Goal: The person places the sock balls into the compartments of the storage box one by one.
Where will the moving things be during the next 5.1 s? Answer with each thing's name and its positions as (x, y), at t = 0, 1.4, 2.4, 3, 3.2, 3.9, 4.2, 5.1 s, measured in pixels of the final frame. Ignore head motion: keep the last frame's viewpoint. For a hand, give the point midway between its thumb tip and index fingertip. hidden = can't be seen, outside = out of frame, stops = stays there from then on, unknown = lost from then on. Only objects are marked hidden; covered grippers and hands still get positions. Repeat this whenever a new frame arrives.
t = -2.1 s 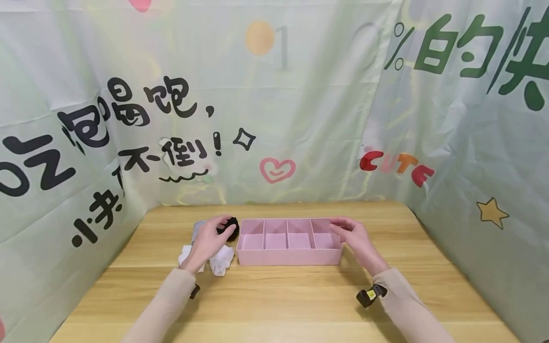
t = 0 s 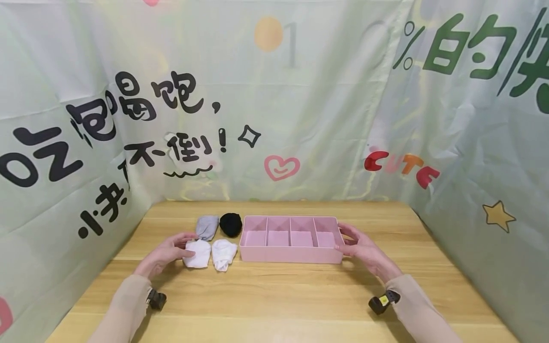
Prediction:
white sock ball: (197, 253) (194, 242) (214, 229) (229, 225) (235, 225) (252, 226) (254, 229) (255, 233)
left hand: (199, 248) (197, 236) (217, 223) (232, 218) (238, 219) (255, 219) (258, 221) (248, 222)

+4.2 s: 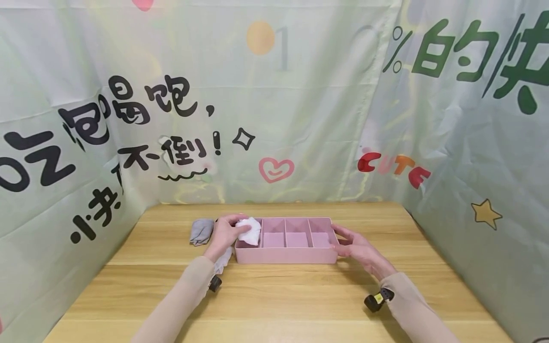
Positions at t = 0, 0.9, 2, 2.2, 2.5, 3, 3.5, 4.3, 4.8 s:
white sock ball: (222, 260) (222, 260) (222, 260) (222, 260) (222, 260) (220, 259) (215, 256) (222, 242) (225, 234)
left hand: (253, 223) (243, 224) (223, 243) (224, 247) (225, 250) (226, 254) (223, 250) (227, 234) (231, 225)

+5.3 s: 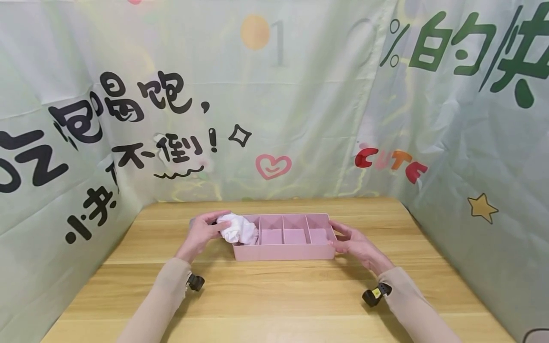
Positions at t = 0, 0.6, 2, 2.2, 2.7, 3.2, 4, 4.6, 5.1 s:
white sock ball: (232, 228) (240, 225) (264, 226) (265, 226) (272, 233) stops
left hand: (234, 219) (243, 217) (269, 221) (271, 221) (273, 221) (266, 219) (243, 218) (224, 219) (208, 216)

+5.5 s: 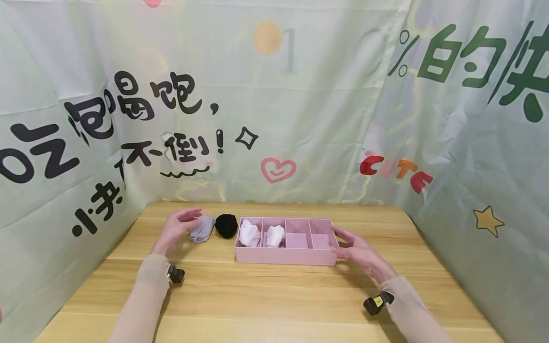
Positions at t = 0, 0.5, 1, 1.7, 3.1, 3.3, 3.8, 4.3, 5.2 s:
gray sock ball: (202, 230) (202, 230) (202, 229) (198, 230) (223, 214) (229, 216) (244, 216) (259, 220) (281, 225)
left hand: (203, 216) (204, 218) (209, 224) (205, 223) (230, 210) (237, 211) (251, 212) (267, 217) (288, 221)

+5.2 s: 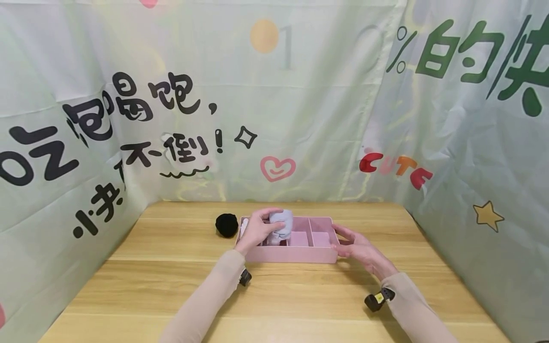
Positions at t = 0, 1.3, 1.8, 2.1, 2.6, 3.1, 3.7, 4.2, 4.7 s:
gray sock ball: (281, 224) (296, 235) stops
left hand: (289, 219) (297, 221) (278, 219) (267, 218) (249, 215) (231, 211) (229, 214) (234, 216) (236, 220)

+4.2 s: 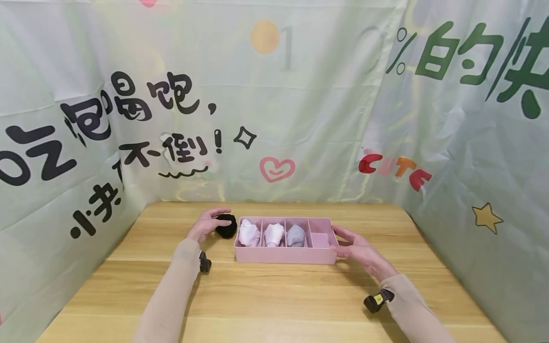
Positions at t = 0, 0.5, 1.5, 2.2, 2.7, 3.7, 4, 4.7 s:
black sock ball: (226, 226) (226, 226) (222, 220) (228, 218) (241, 217) (265, 220) (271, 221) (287, 223)
left hand: (233, 217) (235, 221) (229, 214) (234, 210) (247, 210) (272, 215) (278, 215) (293, 219)

